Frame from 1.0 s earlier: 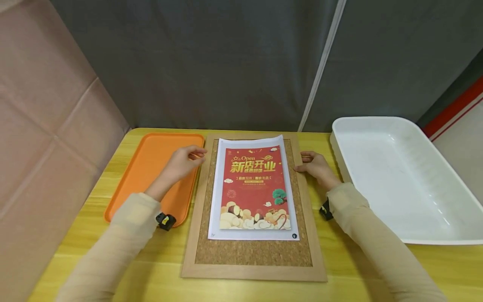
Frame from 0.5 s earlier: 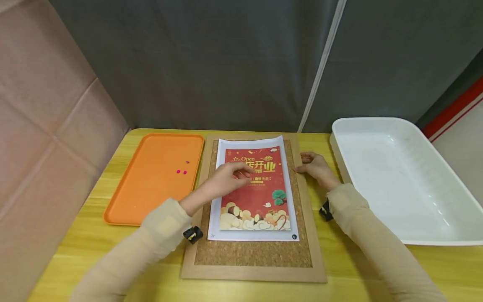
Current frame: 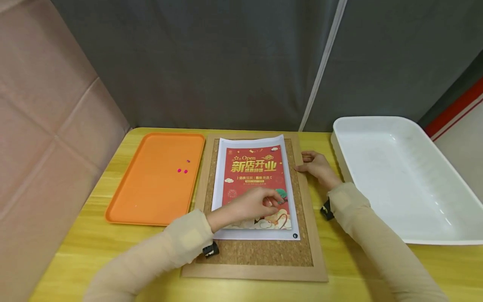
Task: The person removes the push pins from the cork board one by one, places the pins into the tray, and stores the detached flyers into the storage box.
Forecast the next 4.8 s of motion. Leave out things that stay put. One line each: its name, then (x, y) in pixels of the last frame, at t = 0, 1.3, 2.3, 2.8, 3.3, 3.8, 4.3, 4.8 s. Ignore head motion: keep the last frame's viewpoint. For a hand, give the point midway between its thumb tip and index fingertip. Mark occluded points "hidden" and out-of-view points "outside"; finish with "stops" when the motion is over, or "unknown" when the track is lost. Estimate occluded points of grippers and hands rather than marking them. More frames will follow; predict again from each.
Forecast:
black push pin: (295, 236) (295, 236) (295, 236) (296, 236) (296, 237) (297, 231) (268, 203) (225, 178)

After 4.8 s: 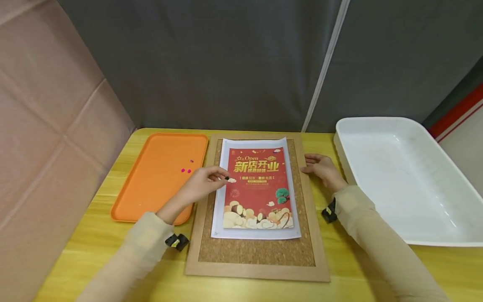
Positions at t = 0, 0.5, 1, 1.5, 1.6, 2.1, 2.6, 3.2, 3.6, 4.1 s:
black push pin: (227, 178) (196, 172) (186, 175) stops
left hand: (227, 181) (196, 173) (185, 175) (184, 178) (184, 178) (184, 172) (201, 173) (213, 179) (218, 180) (219, 178)
right hand: (304, 162) (304, 161) (304, 161) (304, 161) (304, 161) (304, 162) (304, 161) (294, 166) (290, 176) (292, 182)

